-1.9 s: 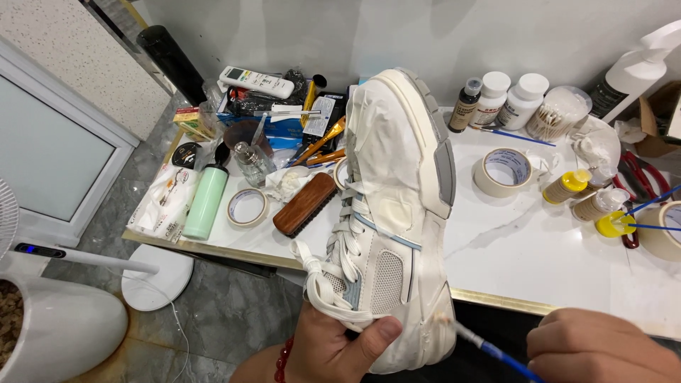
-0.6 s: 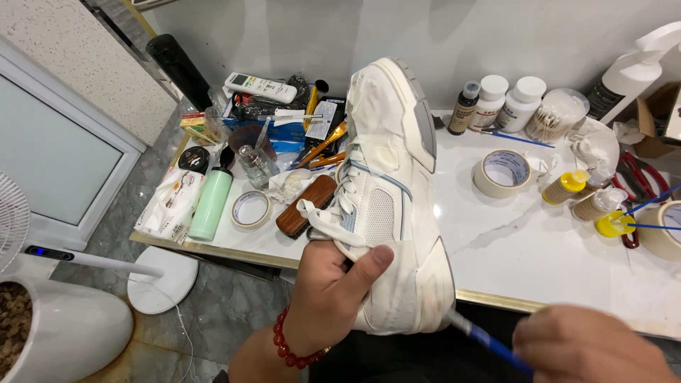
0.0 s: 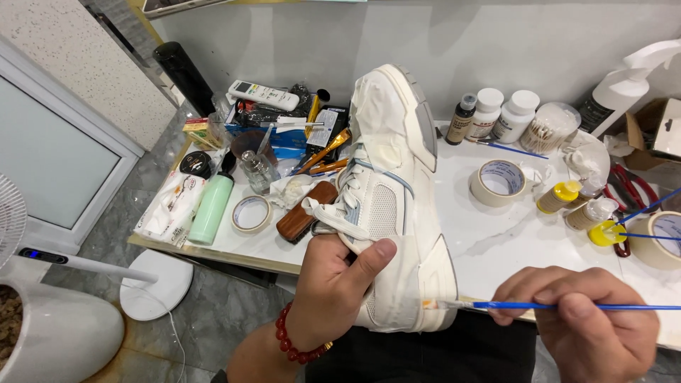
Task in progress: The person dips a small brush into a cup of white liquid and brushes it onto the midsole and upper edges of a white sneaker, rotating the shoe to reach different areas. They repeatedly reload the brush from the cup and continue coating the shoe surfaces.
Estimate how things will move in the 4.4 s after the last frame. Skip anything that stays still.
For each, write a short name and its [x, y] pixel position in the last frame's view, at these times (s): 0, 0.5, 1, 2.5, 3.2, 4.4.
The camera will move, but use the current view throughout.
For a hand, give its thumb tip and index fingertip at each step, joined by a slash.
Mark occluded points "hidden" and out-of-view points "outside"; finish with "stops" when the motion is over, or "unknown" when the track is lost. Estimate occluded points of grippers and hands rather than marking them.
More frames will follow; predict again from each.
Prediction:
white sneaker: [396, 202] [392, 202] [392, 197] [389, 194] [396, 192] [383, 191]
small blue-handled paintbrush: [545, 306] [528, 338] [502, 336] [528, 321] [512, 332] [546, 331]
left hand: [386, 245]/[390, 266] [385, 244]/[390, 266] [383, 235]/[393, 246] [386, 243]/[394, 252] [393, 250]/[405, 242] [376, 243]/[385, 249]
right hand: [576, 298]/[547, 297] [568, 333]/[553, 323] [536, 362]/[522, 345] [535, 347]/[523, 327] [522, 360]/[521, 330] [537, 334]/[528, 320]

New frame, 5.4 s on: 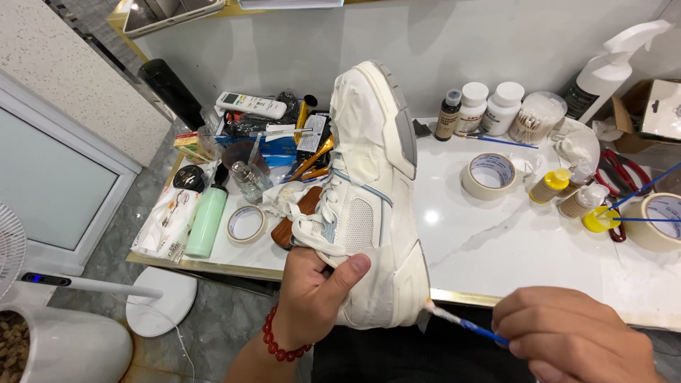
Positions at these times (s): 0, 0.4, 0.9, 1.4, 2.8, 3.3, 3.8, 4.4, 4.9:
white sneaker: [372, 200] [372, 200] [375, 203] [378, 205] [375, 205] [372, 200] [376, 205] [383, 208] [390, 211]
small blue-handled paintbrush: [495, 336] [493, 347] [535, 292] [532, 320] [532, 316] [477, 340] [527, 303] [504, 327] [484, 332]
left hand: [362, 260]/[372, 269] [362, 258]/[368, 273] [364, 267]/[374, 268] [368, 267]/[379, 261] [364, 266]/[378, 256] [367, 262]/[379, 257] [371, 274]/[379, 260] [385, 290]/[391, 281] [392, 295]/[395, 289]
right hand: [520, 347]/[520, 332] [516, 361]/[518, 345] [545, 293]/[531, 281] [526, 324]/[518, 311] [529, 312]/[517, 300] [503, 359]/[502, 337] [533, 322]/[524, 305] [534, 346]/[522, 328] [502, 365]/[510, 341]

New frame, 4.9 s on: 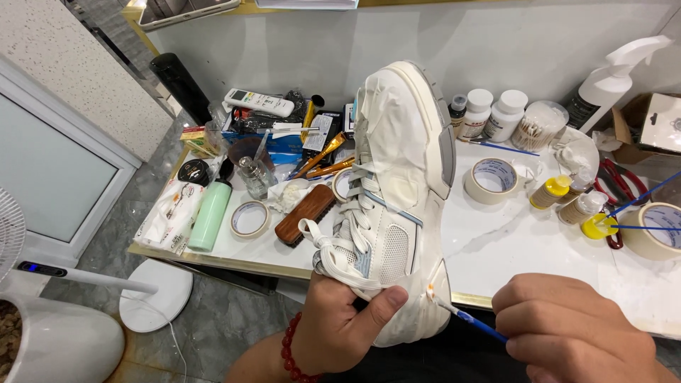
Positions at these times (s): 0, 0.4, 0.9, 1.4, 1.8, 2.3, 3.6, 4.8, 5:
white sneaker: [400, 210] [402, 211] [403, 212] [395, 209] [383, 205] [373, 205] [194, 355] [188, 375] [189, 378]
small blue-handled paintbrush: [492, 331] [498, 332] [491, 336] [468, 353] [458, 348] [465, 324] [388, 250] [361, 253] [370, 242]
left hand: [401, 293]/[402, 287] [403, 294]/[402, 290] [406, 295]/[406, 289] [393, 275]/[402, 266] [376, 238]/[388, 245] [370, 234]/[380, 224] outside/[153, 360] outside/[153, 381] outside
right hand: [510, 364]/[517, 341] [516, 363]/[524, 340] [509, 377]/[519, 351] outside/[501, 363] outside/[495, 364] [504, 347]/[500, 338] [383, 249]/[386, 248] [358, 253]/[372, 251] [363, 240]/[374, 240]

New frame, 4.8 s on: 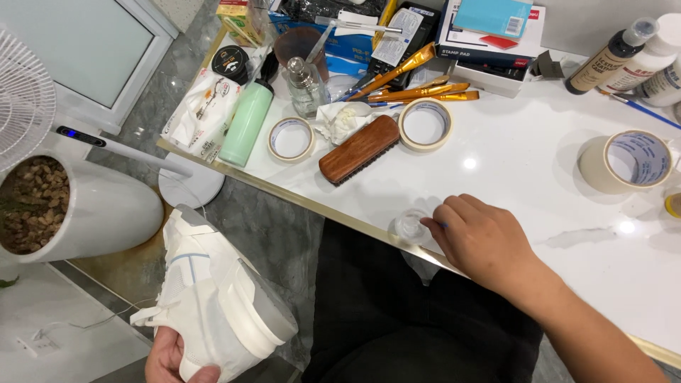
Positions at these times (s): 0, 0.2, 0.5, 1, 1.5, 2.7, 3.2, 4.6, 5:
white sneaker: [218, 298] [218, 301] [221, 299] [222, 296] [225, 294] [232, 298] [225, 297] outside outside
small blue-handled paintbrush: [431, 222] [443, 207] [447, 200] [442, 202] [429, 201] [447, 190] [470, 190] outside outside
left hand: [212, 357]/[184, 296] [214, 360]/[184, 300] [216, 354]/[188, 299] [220, 350]/[191, 295] [224, 348]/[196, 294] [208, 342]/[204, 286] [208, 332]/[188, 292] outside outside
right hand: [426, 221]/[446, 223] [435, 204]/[448, 205] [439, 194]/[448, 206] [436, 198]/[443, 203] [425, 195]/[426, 205] [446, 181]/[443, 195] [488, 177]/[477, 189] outside outside

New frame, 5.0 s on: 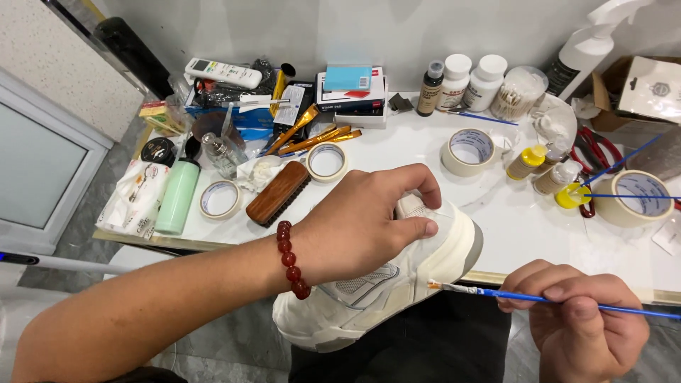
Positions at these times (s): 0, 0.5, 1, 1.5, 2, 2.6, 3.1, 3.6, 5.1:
white sneaker: [381, 279] [371, 278] [364, 281] [357, 288] [357, 286] [353, 283] [346, 282] [344, 286] [344, 292]
small blue-handled paintbrush: [548, 300] [541, 297] [539, 288] [534, 289] [525, 301] [517, 292] [521, 302] [461, 327] [526, 289]
left hand: [433, 229]/[430, 207] [427, 224]/[425, 206] [421, 223]/[419, 205] [417, 222]/[415, 206] [414, 224]/[412, 208] [412, 222]/[411, 209] [409, 224]/[409, 211] [408, 225]/[407, 212] [412, 232]/[412, 218]
right hand: [583, 296]/[555, 288] [578, 288]/[555, 290] [575, 292]/[557, 287] [561, 288]/[544, 290] [548, 290]/[534, 290] [534, 285]/[523, 283] [540, 295]/[527, 295] [485, 351]/[492, 338] [548, 284]/[532, 282]

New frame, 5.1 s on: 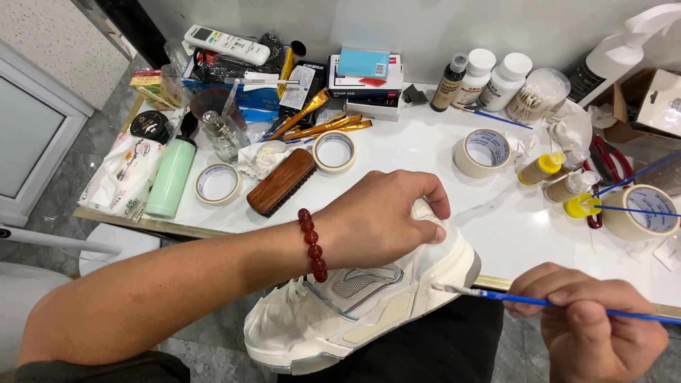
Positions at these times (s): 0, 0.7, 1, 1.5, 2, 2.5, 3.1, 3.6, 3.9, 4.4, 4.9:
white sneaker: [362, 295] [364, 298] [366, 300] [365, 307] [361, 309] [359, 309] [359, 303] [354, 299] [354, 297] [359, 284] [369, 276]
small blue-handled paintbrush: [553, 302] [501, 335] [499, 332] [491, 333] [496, 336] [477, 344] [489, 340] [485, 345] [553, 335] [587, 272] [539, 329]
left hand: [440, 236]/[437, 219] [442, 237]/[438, 220] [443, 238]/[440, 221] [447, 239]/[444, 220] [447, 239]/[442, 219] [447, 240]/[444, 221] [444, 234]/[436, 212] [437, 227]/[430, 209] [436, 225]/[429, 207] [433, 213]/[425, 195] [437, 190]/[427, 171]
right hand: [580, 299]/[558, 294] [539, 364]/[527, 344] [525, 356]/[544, 353] [525, 368]/[522, 349] [528, 360]/[532, 343] [512, 367]/[515, 356] [553, 362]/[542, 349] [531, 364]/[526, 356] [596, 338]/[574, 335] [616, 273]/[594, 269] [551, 333]/[537, 318]

